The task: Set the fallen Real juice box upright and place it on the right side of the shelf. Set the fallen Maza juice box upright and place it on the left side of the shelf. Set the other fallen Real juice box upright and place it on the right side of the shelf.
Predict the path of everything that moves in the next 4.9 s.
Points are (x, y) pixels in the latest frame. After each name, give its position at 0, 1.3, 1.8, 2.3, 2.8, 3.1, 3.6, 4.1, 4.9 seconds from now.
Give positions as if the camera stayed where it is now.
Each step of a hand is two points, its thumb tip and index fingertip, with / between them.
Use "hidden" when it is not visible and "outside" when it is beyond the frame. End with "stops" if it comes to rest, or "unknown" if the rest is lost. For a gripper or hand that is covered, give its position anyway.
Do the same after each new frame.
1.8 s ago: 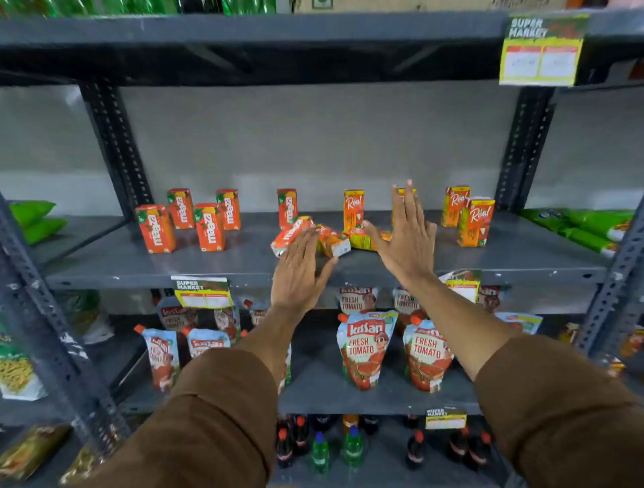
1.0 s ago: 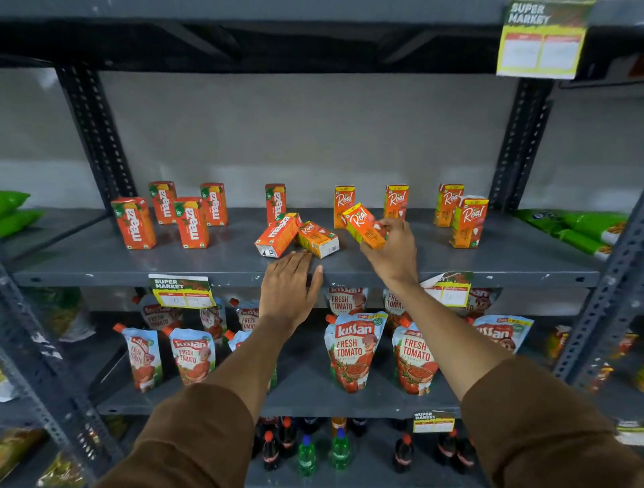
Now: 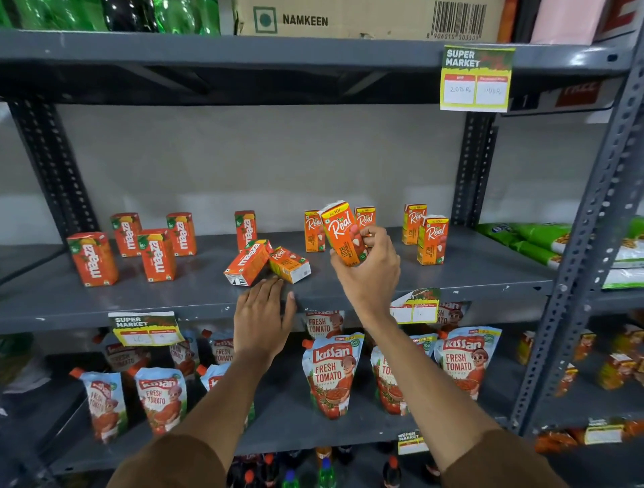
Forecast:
orange Real juice box: (343, 233) (376, 245) stops
red Maaza juice box: (249, 263) (248, 262) (250, 259) (231, 244) (207, 236) (229, 240) (237, 249) stops
orange Real juice box: (290, 265) (290, 265) (290, 265) (290, 265) (290, 265) (290, 265) (290, 265) (290, 265) (283, 248)
left hand: (289, 295)/(277, 287) (205, 280)/(206, 273) (205, 291)/(204, 282) (203, 289)/(204, 278) (212, 294)/(206, 281) (204, 290)/(205, 286) (203, 288)/(206, 281) (216, 291)/(215, 266) (270, 287)/(269, 276)
right hand: (330, 247)/(361, 233) (225, 265)/(261, 256) (222, 274)/(264, 254) (213, 262)/(239, 254) (186, 257)/(214, 250) (199, 250)/(234, 239) (215, 262)/(245, 249) (228, 263)/(261, 239) (277, 260)/(296, 246)

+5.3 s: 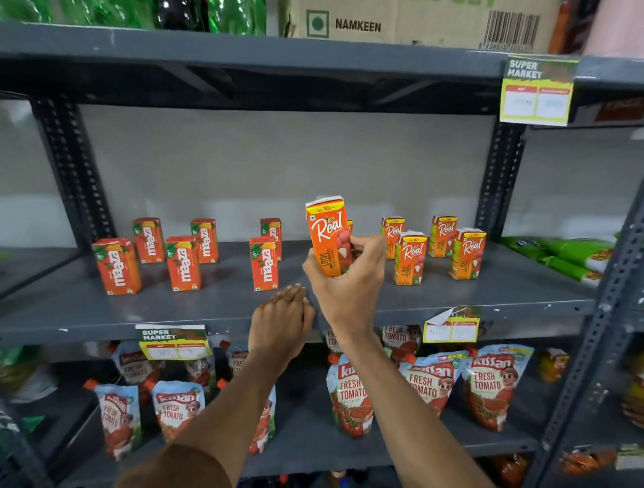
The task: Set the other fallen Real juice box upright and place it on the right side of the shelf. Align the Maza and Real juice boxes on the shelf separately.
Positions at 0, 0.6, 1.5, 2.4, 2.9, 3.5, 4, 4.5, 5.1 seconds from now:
orange Real juice box: (329, 236) (344, 249) (352, 257) (345, 259) (345, 259) (345, 259) (345, 259) (351, 256) (344, 256)
left hand: (305, 302)/(297, 294) (304, 301)/(299, 292) (303, 297)/(298, 281) (149, 282)/(96, 264) (136, 282)/(99, 264) (142, 279)/(91, 263) (240, 262)/(213, 254) (281, 278)/(245, 270) (282, 280)/(251, 269)
right hand: (309, 250)/(351, 239) (326, 260)/(361, 254) (329, 280)/(366, 254) (163, 283)/(199, 264) (162, 284)/(192, 268) (164, 286)/(210, 263) (263, 243)/(297, 228) (328, 278)/(366, 262) (326, 276)/(356, 261)

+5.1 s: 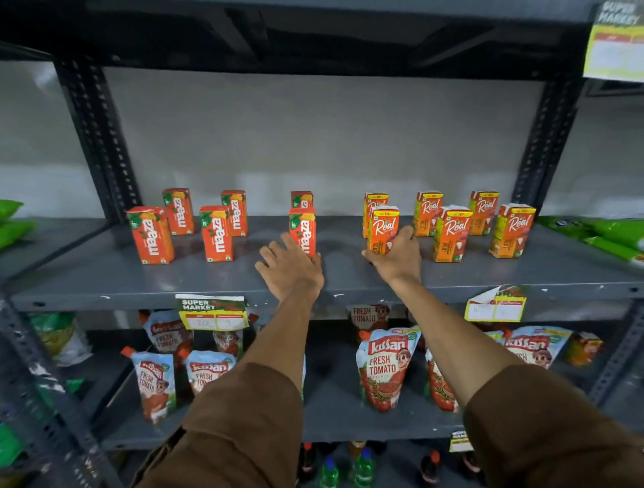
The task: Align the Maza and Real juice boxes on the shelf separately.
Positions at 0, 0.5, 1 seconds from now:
left hand: (317, 254)/(286, 241) (342, 239)/(322, 217) (491, 245)/(451, 211)
right hand: (362, 250)/(394, 236) (387, 241)/(434, 211) (501, 236)/(552, 218)

